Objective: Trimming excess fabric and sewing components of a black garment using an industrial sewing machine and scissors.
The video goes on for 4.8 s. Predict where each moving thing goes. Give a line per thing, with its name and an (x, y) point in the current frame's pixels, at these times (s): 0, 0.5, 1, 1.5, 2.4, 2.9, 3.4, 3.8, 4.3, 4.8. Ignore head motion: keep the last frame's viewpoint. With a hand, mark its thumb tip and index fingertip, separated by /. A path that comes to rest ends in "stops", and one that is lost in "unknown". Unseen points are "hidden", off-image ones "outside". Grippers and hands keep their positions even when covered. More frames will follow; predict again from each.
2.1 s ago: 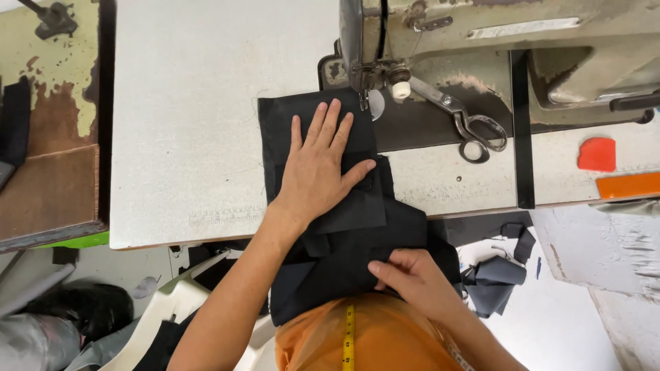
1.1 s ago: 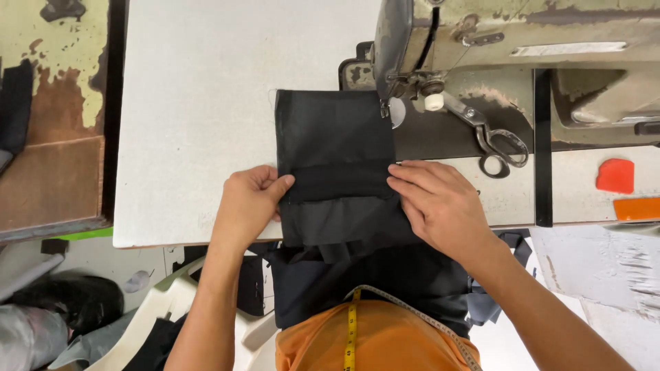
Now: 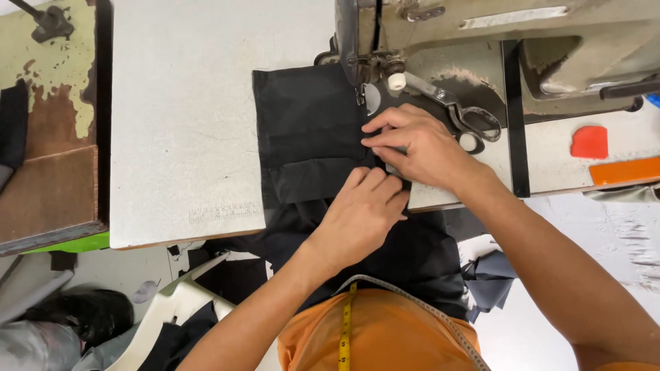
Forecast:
black garment panel with pocket: (315, 180) (328, 174) (324, 161) (332, 168) (321, 177) (317, 168) (336, 161) (308, 156) (315, 139) (304, 138)
left hand: (404, 212)/(402, 191) (331, 214)/(324, 215) (355, 195)/(340, 198) (323, 186)/(315, 137) (264, 144)/(260, 148) (269, 157)/(269, 169) (301, 167)/(310, 157) (372, 188)/(366, 193) (359, 182)/(360, 154) (355, 176)/(357, 173)
right hand: (374, 147)/(367, 145) (371, 149)/(371, 151) (359, 171)/(368, 146) (363, 170)/(367, 147) (385, 165)/(367, 156) (379, 167)/(364, 155) (378, 156)/(362, 145) (380, 151)/(362, 141) (379, 151)/(362, 143) (386, 172)/(376, 150)

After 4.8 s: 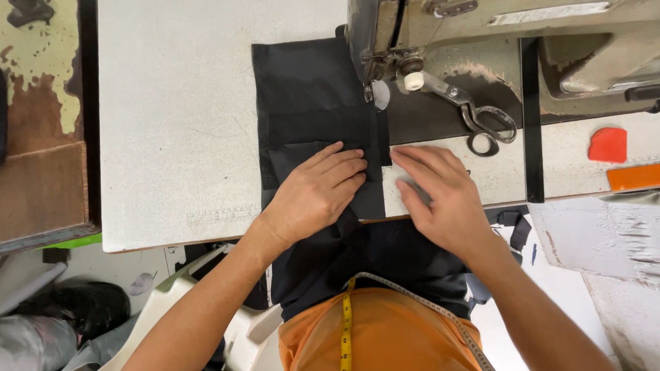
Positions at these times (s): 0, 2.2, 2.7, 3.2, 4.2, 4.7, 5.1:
black garment panel with pocket: (309, 144) (304, 96) (305, 96) (301, 126) (330, 163) (322, 145) (327, 141)
left hand: (364, 185)/(365, 180) (359, 132)/(357, 131) (361, 135)/(358, 132) (366, 138)/(367, 128) (360, 108)/(360, 91) (359, 78)/(353, 46) (348, 82)/(345, 43)

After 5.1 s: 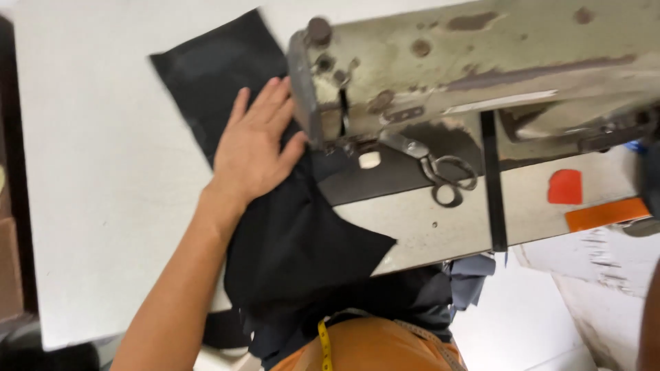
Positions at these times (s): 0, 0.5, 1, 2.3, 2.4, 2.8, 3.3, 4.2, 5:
black garment panel with pocket: (289, 201) (237, 245) (175, 259) (176, 276) (174, 273) (192, 270) (197, 272) (197, 279) (270, 296)
metal tailor's scissors: (425, 158) (428, 187) (359, 288) (339, 269) (347, 278) (335, 268) (331, 267) (324, 268) (340, 304)
left hand: (306, 138)/(300, 96) (216, 189)/(188, 157) (262, 244)/(228, 211) (263, 251)/(230, 216) (264, 252)/(232, 217) (283, 271)/(246, 229) (286, 277)/(252, 233) (290, 281)/(254, 238) (261, 250)/(248, 226)

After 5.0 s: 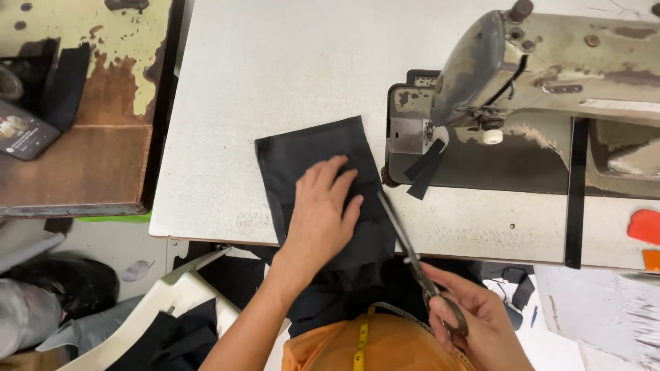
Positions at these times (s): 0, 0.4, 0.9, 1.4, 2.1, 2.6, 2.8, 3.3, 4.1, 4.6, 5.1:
black garment panel with pocket: (356, 237) (371, 247) (369, 252) (354, 261) (341, 240) (331, 239) (330, 237) (328, 235) (346, 234) (214, 171) (278, 140)
metal tailor's scissors: (415, 263) (409, 258) (407, 258) (392, 269) (388, 207) (386, 259) (382, 259) (385, 254) (387, 253) (455, 220) (461, 266)
small black fabric strip: (425, 169) (425, 169) (425, 169) (425, 169) (425, 169) (425, 169) (425, 169) (425, 169) (425, 169) (409, 168) hidden
left hand: (359, 196)/(354, 172) (366, 216)/(358, 186) (364, 219)/(356, 189) (357, 210)/(351, 185) (348, 174)/(331, 132) (342, 167)/(338, 150) (349, 168)/(352, 166) (336, 122)/(334, 127) (329, 158)/(326, 140) (246, 98)/(216, 62) (355, 170)/(364, 156)
right hand: (433, 292)/(421, 263) (418, 292)/(408, 256) (411, 299)/(410, 255) (407, 305)/(395, 271) (395, 222)/(380, 204) (406, 285)/(386, 263) (396, 286)/(382, 258) (402, 282)/(386, 256) (409, 293)/(388, 256) (451, 268)/(445, 221) (482, 314)/(461, 269)

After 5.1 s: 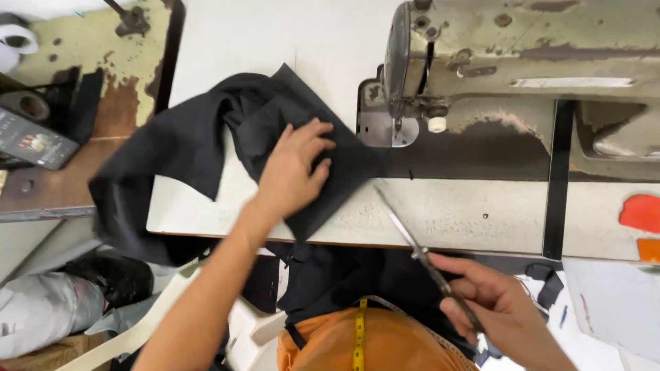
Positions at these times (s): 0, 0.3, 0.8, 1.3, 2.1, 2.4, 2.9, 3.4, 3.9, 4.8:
black garment panel with pocket: (247, 139) (241, 173) (233, 183) (236, 180) (232, 186) (240, 199) (244, 204) (242, 194) (324, 205) (280, 188)
metal tailor's scissors: (421, 255) (416, 261) (415, 300) (421, 300) (438, 265) (389, 236) (315, 166) (477, 222) (550, 164) (550, 164)
left hand: (324, 164)/(333, 150) (339, 218)/(328, 179) (338, 226)/(318, 170) (339, 225)/(318, 169) (335, 237)/(318, 178) (334, 266)/(325, 206) (334, 267)/(324, 209) (289, 290)/(279, 210) (262, 147)/(297, 148) (302, 226)/(303, 238)
right hand: (441, 303)/(426, 259) (440, 299)/(426, 264) (437, 349)/(425, 304) (439, 355)/(424, 311) (460, 304)/(449, 272) (409, 259)/(393, 232) (320, 185)/(323, 167) (496, 273)/(485, 232) (484, 199)/(495, 164) (275, 270)/(266, 241)

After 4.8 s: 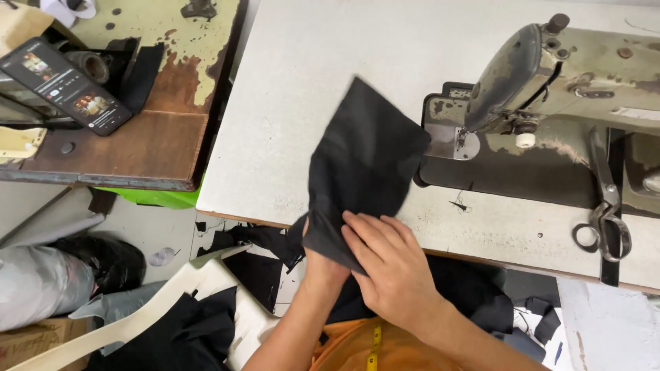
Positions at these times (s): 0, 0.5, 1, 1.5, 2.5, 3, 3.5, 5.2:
black garment panel with pocket: (356, 180) (346, 214) (352, 229) (456, 244) (405, 194) (403, 206) (391, 193) (472, 222)
long black ruler: (614, 206) (614, 206) (614, 206) (614, 206) (617, 201) (636, 253) (468, 285) hidden
left hand: (365, 222)/(367, 234) (362, 209)/(368, 214) (376, 224)/(385, 224) (500, 270)/(509, 268) (396, 173)/(382, 138) (435, 151)/(433, 134) (368, 137)/(383, 135) (427, 199)/(430, 189)
right hand: (350, 259)/(342, 230) (352, 200)/(355, 188) (380, 213)/(370, 188) (513, 259)/(486, 250) (602, 272)/(628, 265) outside/(648, 321) outside/(535, 369) unknown

